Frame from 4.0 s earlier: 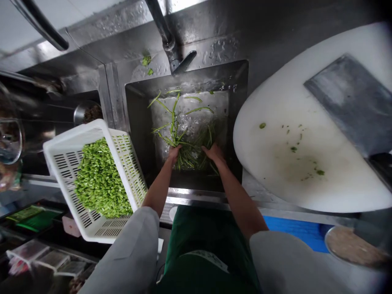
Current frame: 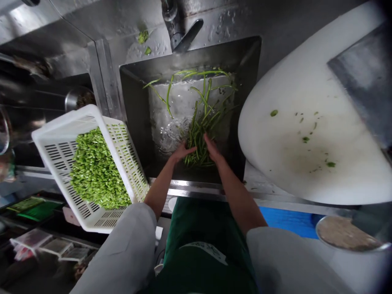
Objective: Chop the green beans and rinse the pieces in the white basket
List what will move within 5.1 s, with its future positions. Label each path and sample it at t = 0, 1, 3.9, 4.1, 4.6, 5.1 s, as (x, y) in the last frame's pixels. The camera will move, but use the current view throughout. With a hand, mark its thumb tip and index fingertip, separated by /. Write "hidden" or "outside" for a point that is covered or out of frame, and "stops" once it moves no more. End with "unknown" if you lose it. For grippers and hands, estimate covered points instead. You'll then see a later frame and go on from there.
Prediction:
bunch of long green beans: (199, 135) (201, 125) (211, 120) (212, 116) (210, 118) (209, 118)
left hand: (196, 146)/(193, 141) (191, 134)/(189, 135) (161, 135)/(156, 126) (162, 138)/(157, 130) (182, 134)/(185, 136) (185, 127)/(185, 133)
right hand: (204, 134)/(203, 134) (195, 144)/(193, 145) (193, 154)/(196, 155) (198, 145)/(203, 152) (197, 136)/(197, 147) (192, 145)/(193, 147)

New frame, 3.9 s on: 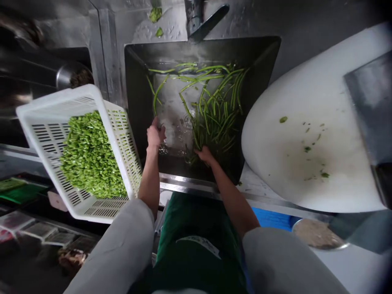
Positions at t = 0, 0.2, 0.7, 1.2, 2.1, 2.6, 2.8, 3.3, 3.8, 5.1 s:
bunch of long green beans: (213, 118) (216, 114) (214, 116) (213, 115) (214, 111) (208, 119) (207, 117) (205, 110) (199, 113) (194, 112)
left hand: (161, 127)/(156, 118) (161, 131)/(157, 122) (184, 129)/(186, 131) (188, 123)/(187, 128) (188, 145)/(183, 136) (200, 149)/(202, 142) (199, 149)/(199, 144) (212, 138)/(208, 132) (196, 144)/(196, 139) (202, 129)/(197, 142)
right hand: (192, 151)/(194, 152) (198, 142)/(202, 150) (200, 133)/(197, 144) (192, 141)/(193, 143) (218, 134)/(224, 129) unknown

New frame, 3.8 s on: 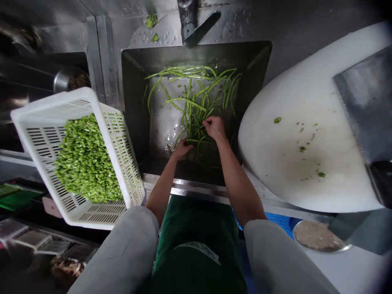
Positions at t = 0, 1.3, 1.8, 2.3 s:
left hand: (194, 146)/(194, 141) (199, 131)/(193, 144) unknown
right hand: (201, 122)/(202, 125) (201, 120)/(199, 134) (204, 136)/(208, 133) (209, 137)/(214, 124)

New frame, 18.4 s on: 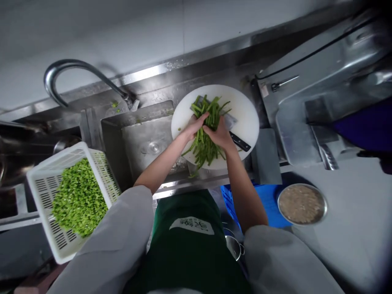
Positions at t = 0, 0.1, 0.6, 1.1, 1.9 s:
left hand: (209, 111)/(208, 111) (206, 118)/(202, 113) (191, 124)/(188, 126) (190, 119)/(187, 120) (220, 142)/(219, 144)

